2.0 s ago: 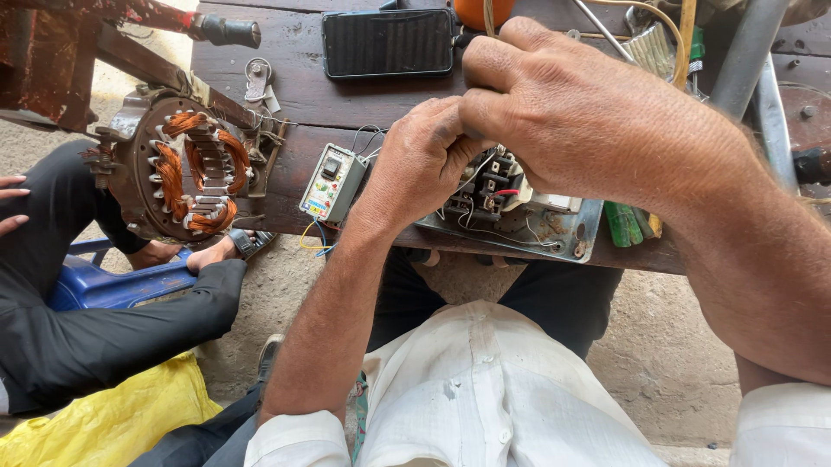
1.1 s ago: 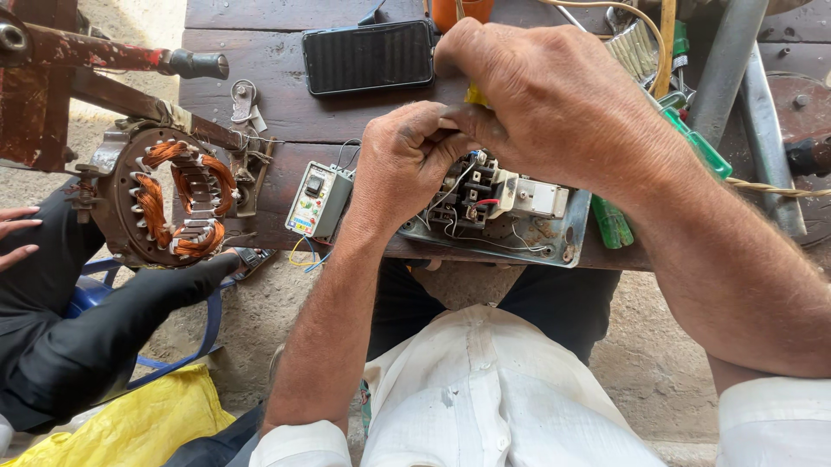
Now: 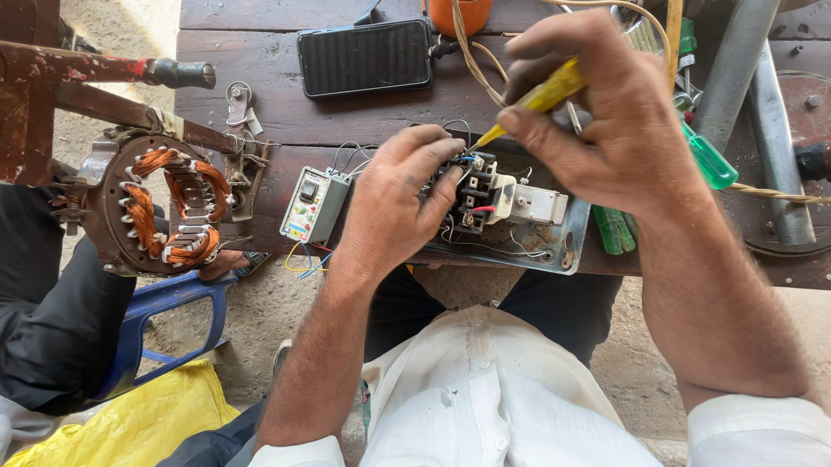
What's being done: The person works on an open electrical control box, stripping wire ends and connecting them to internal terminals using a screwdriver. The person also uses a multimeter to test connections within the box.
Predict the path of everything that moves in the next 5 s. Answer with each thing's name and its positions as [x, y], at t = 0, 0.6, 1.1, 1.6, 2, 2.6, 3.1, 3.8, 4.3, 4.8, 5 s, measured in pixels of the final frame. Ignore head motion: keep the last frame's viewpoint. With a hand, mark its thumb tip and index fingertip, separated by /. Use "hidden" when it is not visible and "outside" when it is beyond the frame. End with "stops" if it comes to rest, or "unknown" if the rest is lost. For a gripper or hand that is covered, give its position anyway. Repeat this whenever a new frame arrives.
yellow tester screwdriver: [535, 101] [552, 98] [529, 83] [497, 65] [505, 71] [492, 76] [485, 83] [494, 86] [566, 67] [510, 151] [488, 157]
thin grey wire: [457, 125] [457, 125] [457, 125] [457, 125] [457, 125] [457, 125] [457, 125] [458, 122] [458, 121] [448, 118] [440, 121]
left hand: [457, 172]/[457, 145] [465, 189]/[466, 164] [452, 181]/[436, 118] [454, 182]/[437, 113] [455, 183]/[444, 111] [456, 184]/[445, 114] [459, 183]/[452, 129] [466, 163]/[464, 152] [454, 150]/[452, 149] [445, 153]/[448, 151] [442, 156]/[448, 154]
right hand: [506, 115]/[529, 61] [539, 93]/[570, 54] [514, 80]/[536, 27] [482, 49]/outside [492, 45]/outside [481, 47]/[482, 7] [470, 28]/[468, 26] [484, 26]/[480, 24] [579, 25]/outside [478, 161]/[477, 134] [462, 167]/[460, 144]

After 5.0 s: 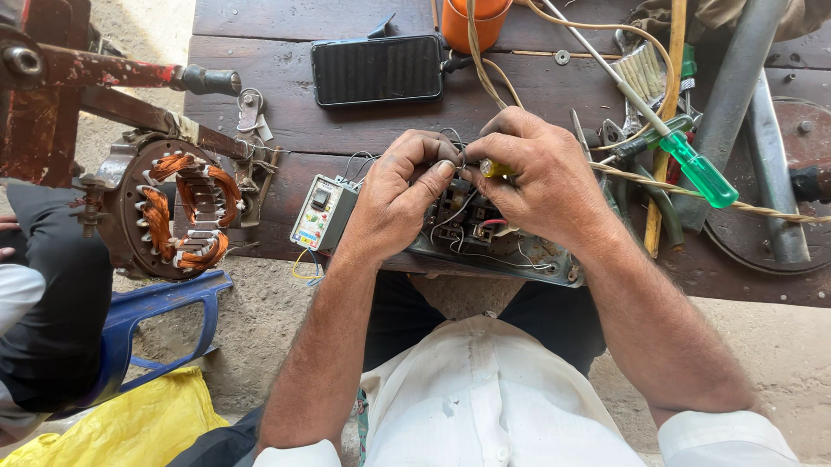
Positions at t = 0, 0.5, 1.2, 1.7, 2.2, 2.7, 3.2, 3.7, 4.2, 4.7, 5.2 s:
yellow tester screwdriver: [495, 169] [498, 150] [492, 143] [495, 144] [499, 144] [510, 125] [505, 127] [504, 123] [501, 123] [502, 121] [509, 124]
thin grey wire: [451, 132] [453, 126] [442, 121] [443, 123] [445, 127] [440, 112] [444, 115] [444, 115] [434, 114] [424, 113] [425, 113]
left hand: [450, 166]/[455, 164] [456, 162]/[451, 151] [451, 156]/[442, 151] [451, 152]/[443, 141] [457, 159]/[451, 157] [457, 149]/[444, 129] [458, 136]/[450, 121] [459, 136]/[448, 118] [459, 135]/[447, 117] [422, 119]/[412, 89] [410, 134]/[408, 120]
right hand: [470, 177]/[468, 155] [471, 159]/[473, 145] [460, 157]/[461, 138] [462, 159]/[466, 140] [473, 153]/[468, 136] [469, 140]/[472, 123] [458, 139]/[461, 121] [464, 136]/[464, 118] [473, 130]/[466, 118] [464, 131]/[463, 115] [463, 132]/[466, 117]

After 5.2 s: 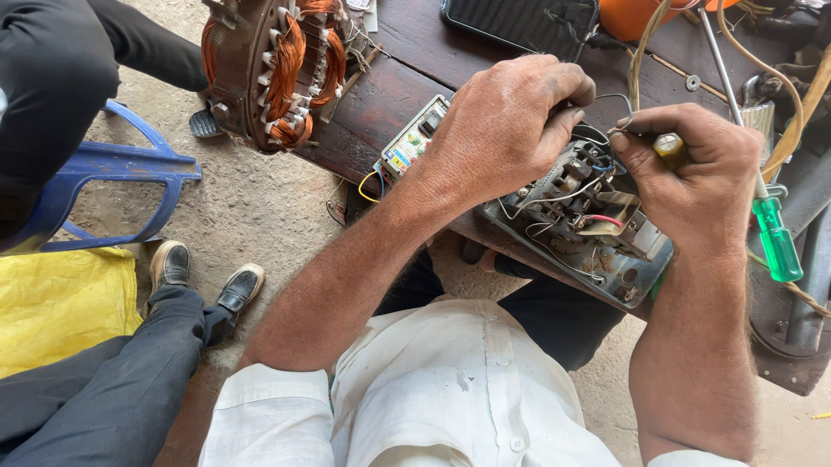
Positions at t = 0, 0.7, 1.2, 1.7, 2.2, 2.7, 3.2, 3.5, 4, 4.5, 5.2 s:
yellow tester screwdriver: [670, 149] [659, 153] [653, 154] [653, 155] [649, 156] [647, 156] [650, 159] [648, 164] [658, 174] [654, 178] [659, 168]
thin grey wire: [619, 97] [617, 106] [613, 109] [615, 109] [613, 113] [614, 117] [614, 117] [615, 124] [617, 112] [603, 106] [588, 140]
left hand: [577, 111]/[582, 96] [588, 133]/[597, 114] [599, 148]/[599, 124] [603, 148]/[598, 128] [600, 142]/[595, 126] [602, 142]/[593, 129] [599, 139]/[589, 131] [599, 141]/[590, 132] [601, 142]/[592, 140] [593, 141]/[584, 142] [580, 136]/[572, 135]
right hand: [611, 135]/[629, 122] [601, 146]/[616, 135] [595, 150]/[612, 136] [596, 148]/[613, 140] [598, 148]/[614, 142] [597, 149]/[613, 143] [600, 152]/[616, 145] [600, 157]/[614, 149] [607, 169]/[621, 153] [606, 174]/[618, 158] [611, 164]/[624, 149]

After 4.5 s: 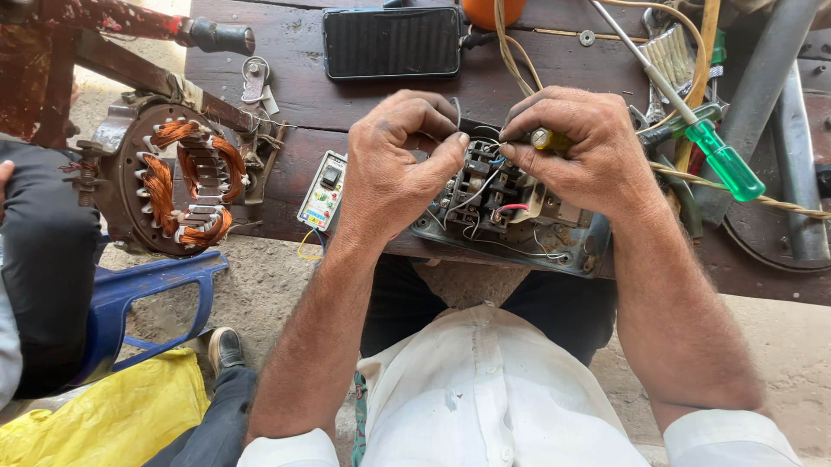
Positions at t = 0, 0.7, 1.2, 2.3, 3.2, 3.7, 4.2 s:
yellow tester screwdriver: [549, 140] [552, 128] [545, 126] [533, 123] [543, 114] [524, 117] [511, 117]
thin grey wire: [456, 104] [470, 134] [497, 133] [489, 144] [489, 146] hidden hidden
left hand: [461, 139]/[457, 142] [454, 135]/[447, 138] [495, 142]/[489, 134] [473, 150]/[486, 138] [479, 158]/[494, 117] [481, 160]/[493, 81] [481, 159]/[493, 82]
right hand: [504, 154]/[507, 135] [505, 143]/[510, 125] [503, 143]/[503, 122] [496, 144]/[491, 131] [511, 152]/[501, 141] [524, 159]/[510, 147] [519, 159]/[505, 135]

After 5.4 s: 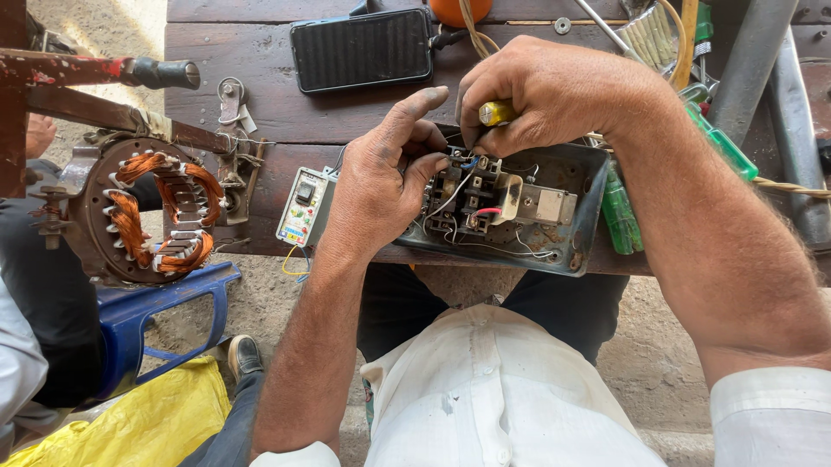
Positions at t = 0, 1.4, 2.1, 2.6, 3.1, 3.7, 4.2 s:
yellow tester screwdriver: [496, 113] [511, 138] hidden hidden [451, 157] [456, 155] [459, 153]
left hand: [445, 161]/[444, 93] [432, 159]/[449, 121] [426, 167]/[467, 141] [424, 170]/[465, 142] [426, 165]/[460, 142] [424, 164]/[462, 140] [429, 164]/[466, 140]
right hand: [489, 157]/[472, 142] [496, 160]/[502, 122] [476, 178]/[464, 157] [504, 170]/[466, 146] [461, 158]/[438, 128] [481, 142]/[473, 111] [481, 158]/[466, 121]

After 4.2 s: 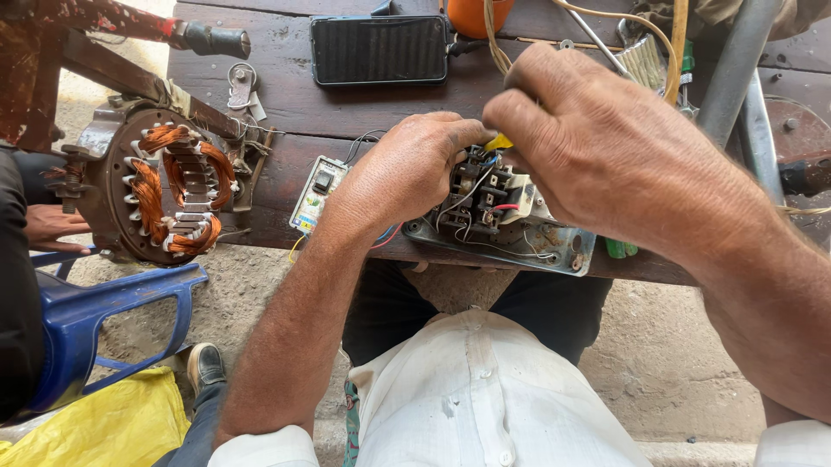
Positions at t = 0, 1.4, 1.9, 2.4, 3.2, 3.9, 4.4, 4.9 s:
left hand: [454, 156]/[491, 135] [442, 164]/[487, 138] [445, 164]/[491, 143] [448, 163]/[476, 151] [441, 155]/[490, 130] [439, 148]/[469, 136] [442, 144]/[472, 133] [435, 152]/[477, 133]
right hand: [519, 147]/[510, 111] [505, 143]/[556, 117] [527, 136]/[542, 133] [502, 138]/[523, 123] [516, 135]/[521, 117] [517, 138]/[516, 117] [522, 136]/[518, 116] [497, 159]/[506, 126]

